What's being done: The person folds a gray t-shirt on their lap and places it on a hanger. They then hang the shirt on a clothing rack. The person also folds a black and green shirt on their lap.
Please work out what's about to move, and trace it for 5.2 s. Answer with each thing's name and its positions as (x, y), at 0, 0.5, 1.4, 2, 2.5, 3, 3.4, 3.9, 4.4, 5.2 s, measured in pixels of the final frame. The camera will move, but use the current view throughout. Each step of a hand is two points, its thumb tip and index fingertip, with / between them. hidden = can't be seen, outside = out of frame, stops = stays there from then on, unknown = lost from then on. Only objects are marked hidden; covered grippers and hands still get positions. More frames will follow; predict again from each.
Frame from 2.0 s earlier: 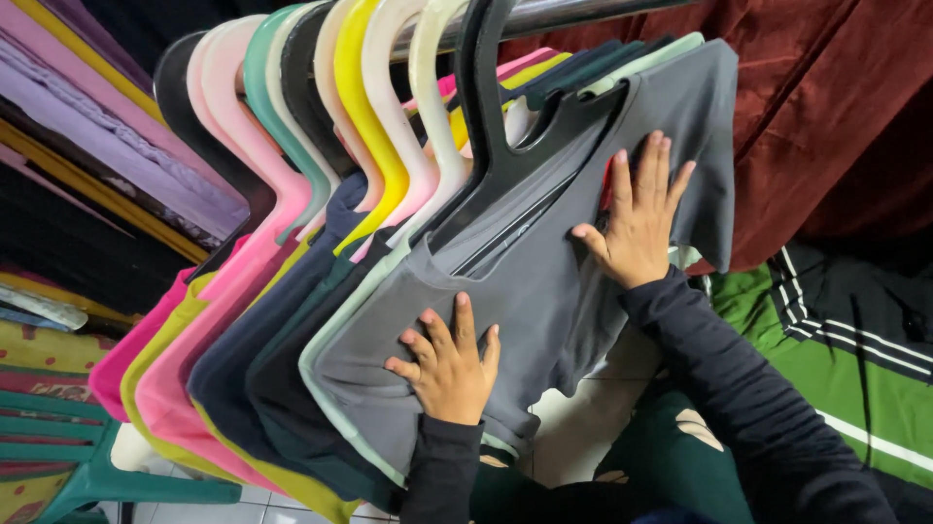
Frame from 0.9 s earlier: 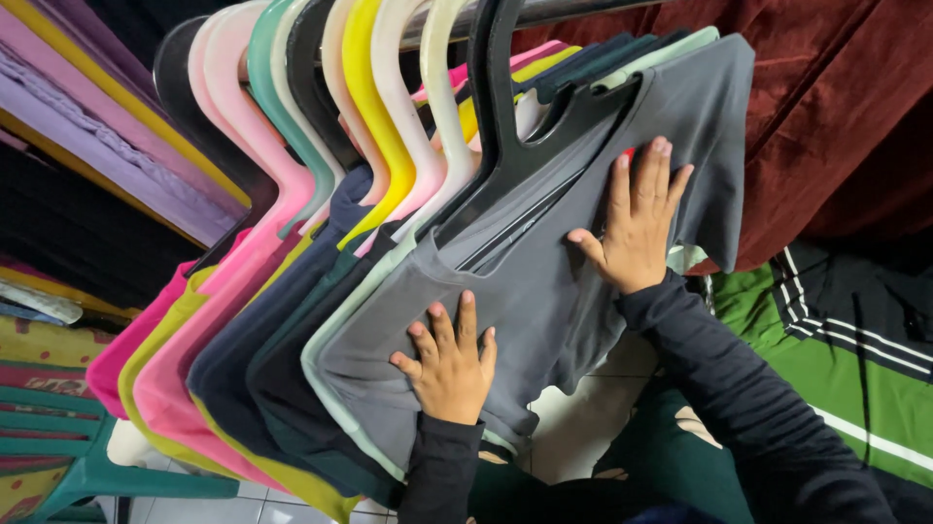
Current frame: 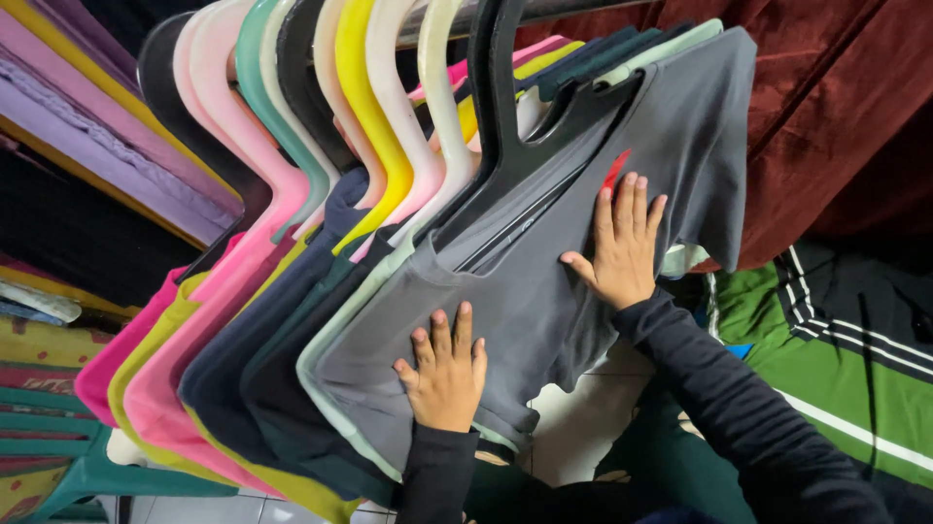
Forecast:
left hand: (477, 337)/(465, 305) (473, 339)/(462, 309) (452, 347)/(467, 313) (477, 361)/(485, 318) (532, 329)/(503, 296) (483, 316)/(440, 292) (467, 315)/(434, 292) (461, 320)/(434, 290) (463, 327)/(443, 295) (462, 328)/(442, 297)
right hand: (557, 255)/(603, 188) (550, 279)/(590, 221) (532, 294)/(542, 251) (509, 323)/(504, 285) (474, 335)/(486, 287) (524, 263)/(572, 196) (599, 161)/(683, 57) (582, 179)/(647, 90) (576, 198)/(639, 125) (571, 204)/(627, 135)

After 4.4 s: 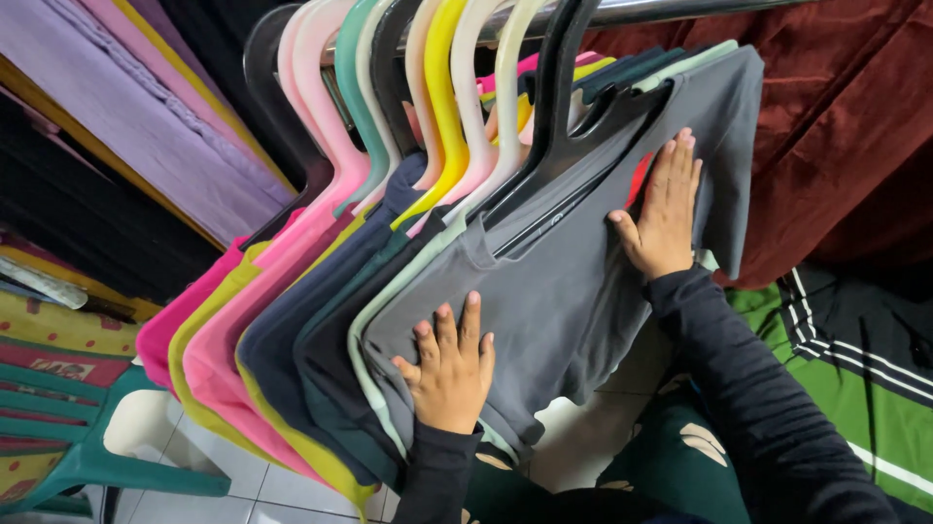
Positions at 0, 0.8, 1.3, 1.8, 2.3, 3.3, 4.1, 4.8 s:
left hand: (485, 330)/(472, 296) (484, 331)/(470, 298) (485, 332)/(470, 297) (485, 335)/(470, 301) (485, 337)/(471, 305) (484, 356)/(475, 318) (522, 407)/(509, 352) (661, 430)/(658, 365)
right hand: (603, 210)/(667, 144) (597, 216)/(654, 153) (601, 215)/(659, 153) (600, 216)/(659, 154) (610, 217)/(671, 153) (559, 252)/(609, 210) (530, 343)/(539, 295) (733, 344)/(785, 311)

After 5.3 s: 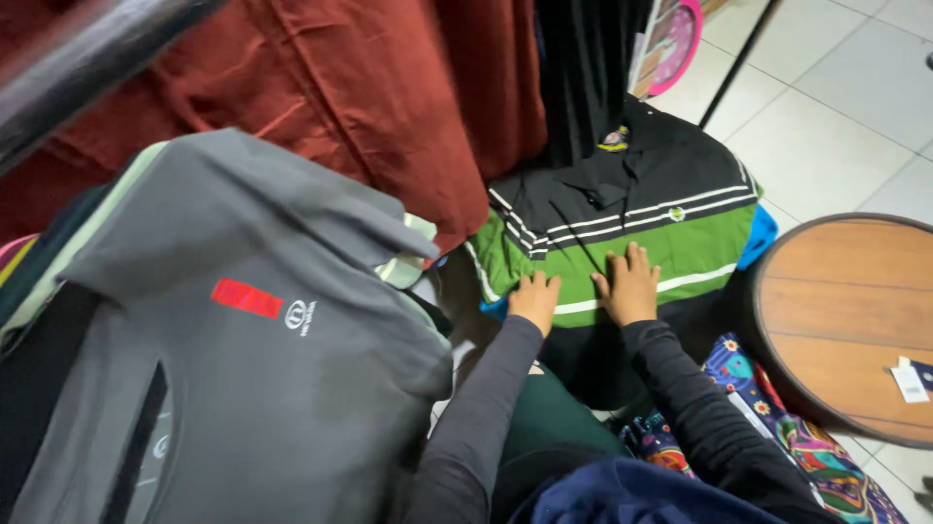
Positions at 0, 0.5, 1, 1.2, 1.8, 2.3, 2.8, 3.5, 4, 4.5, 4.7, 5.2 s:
black and green striped polo shirt: (624, 245) (620, 250) (611, 273) (602, 269) (608, 263) stops
left hand: (546, 296)/(551, 282) (530, 288)/(535, 282) (527, 326)/(528, 322) (554, 309)/(555, 274) (567, 304)/(560, 242) (568, 326)/(540, 268) (567, 329)/(538, 268) (577, 310)/(548, 238) (574, 307)/(541, 247) (578, 302)/(542, 251) stops
right hand: (591, 277)/(610, 255) (598, 273)/(610, 275) (596, 294)/(605, 287) (603, 256)/(624, 224) (612, 235)/(644, 201) (568, 296)/(601, 258) (608, 279)/(643, 246) (576, 232)/(613, 197) (608, 176)/(622, 176) (599, 173)/(613, 161) (592, 180)/(609, 175) (554, 229)/(565, 222)

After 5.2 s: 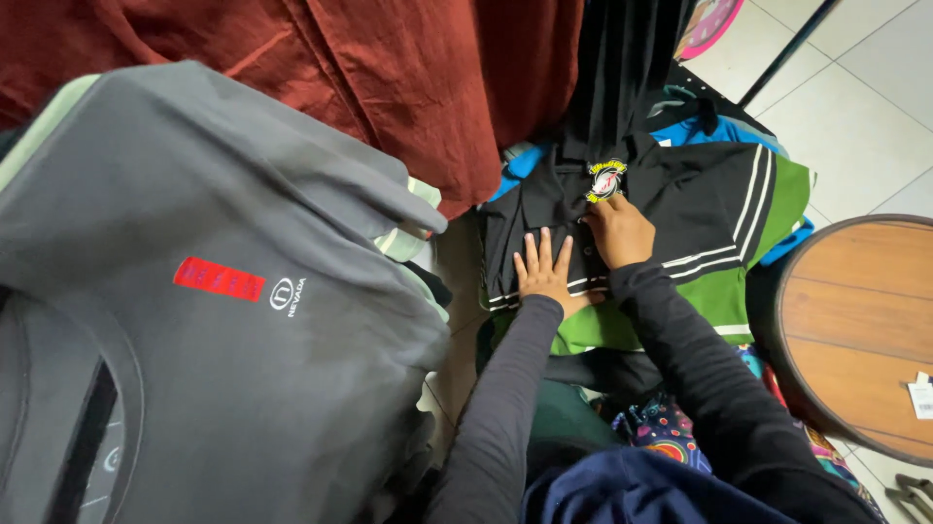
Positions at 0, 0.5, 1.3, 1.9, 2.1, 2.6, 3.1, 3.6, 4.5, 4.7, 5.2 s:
black and green striped polo shirt: (637, 262) (634, 257) (635, 261) (634, 262) (629, 261) (628, 265) (626, 265) (571, 299) (586, 403) (582, 369) (649, 360)
left hand: (592, 298)/(568, 238) (601, 298)/(567, 239) (589, 299)/(566, 239) (594, 305)/(567, 239) (597, 305)/(566, 240) (596, 307)/(564, 240) (594, 292)/(561, 243) (581, 300)/(545, 262) (585, 445)/(632, 406) (475, 410)/(531, 360) (421, 333)/(427, 317)
right hand: (584, 220)/(597, 213) (610, 236)/(637, 239) (583, 231)/(582, 225) (589, 270)/(613, 226) (608, 264)/(651, 221) (629, 217)/(667, 187) (685, 171)/(682, 157) (587, 347)/(572, 323) (508, 323)/(501, 300) (628, 247)/(638, 226) (872, 330)/outside

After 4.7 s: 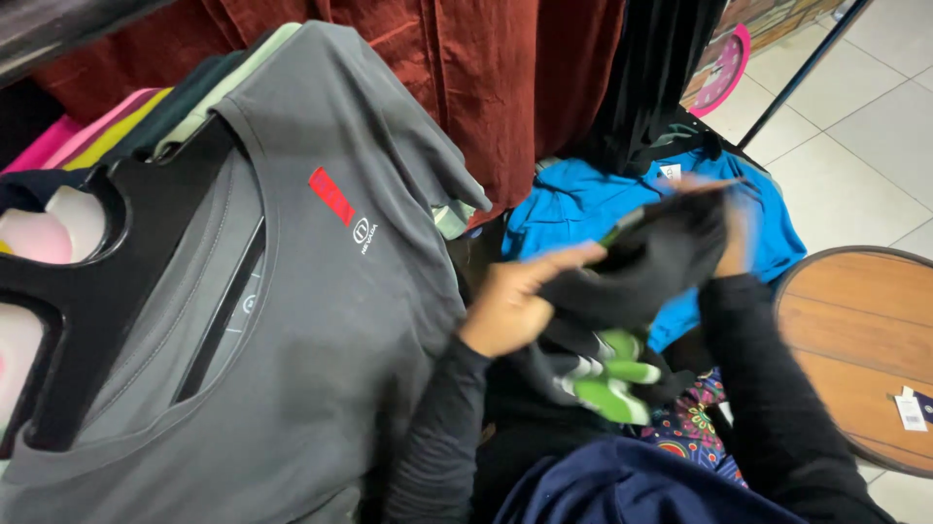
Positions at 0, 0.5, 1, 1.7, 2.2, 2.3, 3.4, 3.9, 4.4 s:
black and green striped polo shirt: (620, 298) (680, 286) (680, 228) (659, 251) (666, 247) (666, 246) (655, 252) stops
left hand: (535, 305)/(592, 249) (493, 244)/(499, 231) (545, 101)/(537, 79) (586, 317)/(605, 254) (623, 261)/(601, 219) (623, 266)/(601, 218) (621, 267)/(597, 219) (618, 266)/(598, 218) (608, 238)/(592, 173)
right hand: (659, 215)/(669, 197) (869, 283)/(931, 257) (844, 149)/(931, 103) (616, 267)/(638, 229) (608, 254)/(620, 213) (640, 245)/(654, 200) (667, 187)/(696, 152) (615, 253)/(650, 221) (616, 255)/(650, 222)

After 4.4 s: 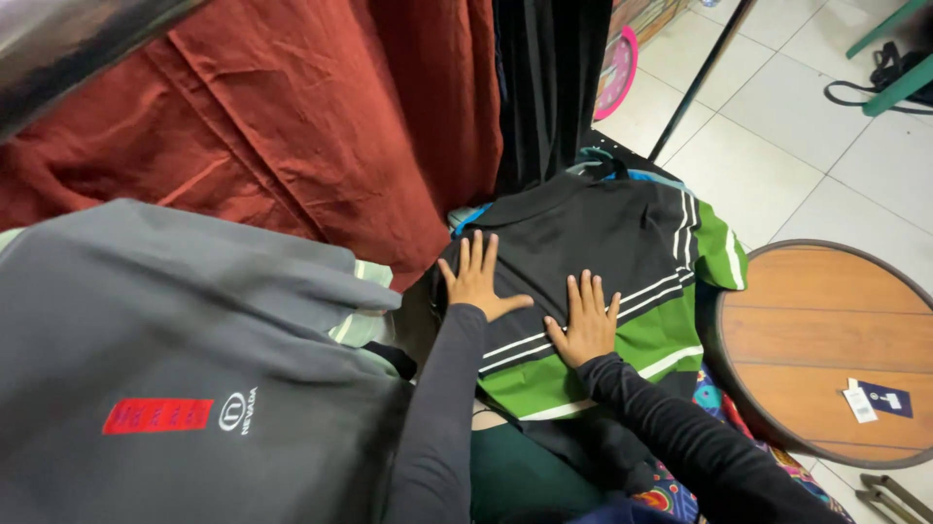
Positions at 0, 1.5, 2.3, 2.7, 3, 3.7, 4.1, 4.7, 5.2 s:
black and green striped polo shirt: (586, 309) (597, 363) (598, 374) (600, 366) (601, 371) (605, 370) (599, 362) (597, 352) (610, 372)
left hand: (529, 307)/(497, 238) (500, 350)/(513, 336) (519, 371)/(528, 356) (523, 396)/(529, 384) (521, 398)/(527, 386) (558, 394)/(540, 343) (564, 401)/(539, 337) (556, 392)/(535, 330) (588, 210)/(565, 165)
right hand: (544, 319)/(570, 276) (627, 277)/(623, 258) (625, 291)/(633, 277) (641, 337)/(645, 317) (662, 314)/(661, 304) (596, 323)/(613, 281) (567, 332)/(589, 292) (561, 327)/(583, 286) (778, 104)/(812, 49)

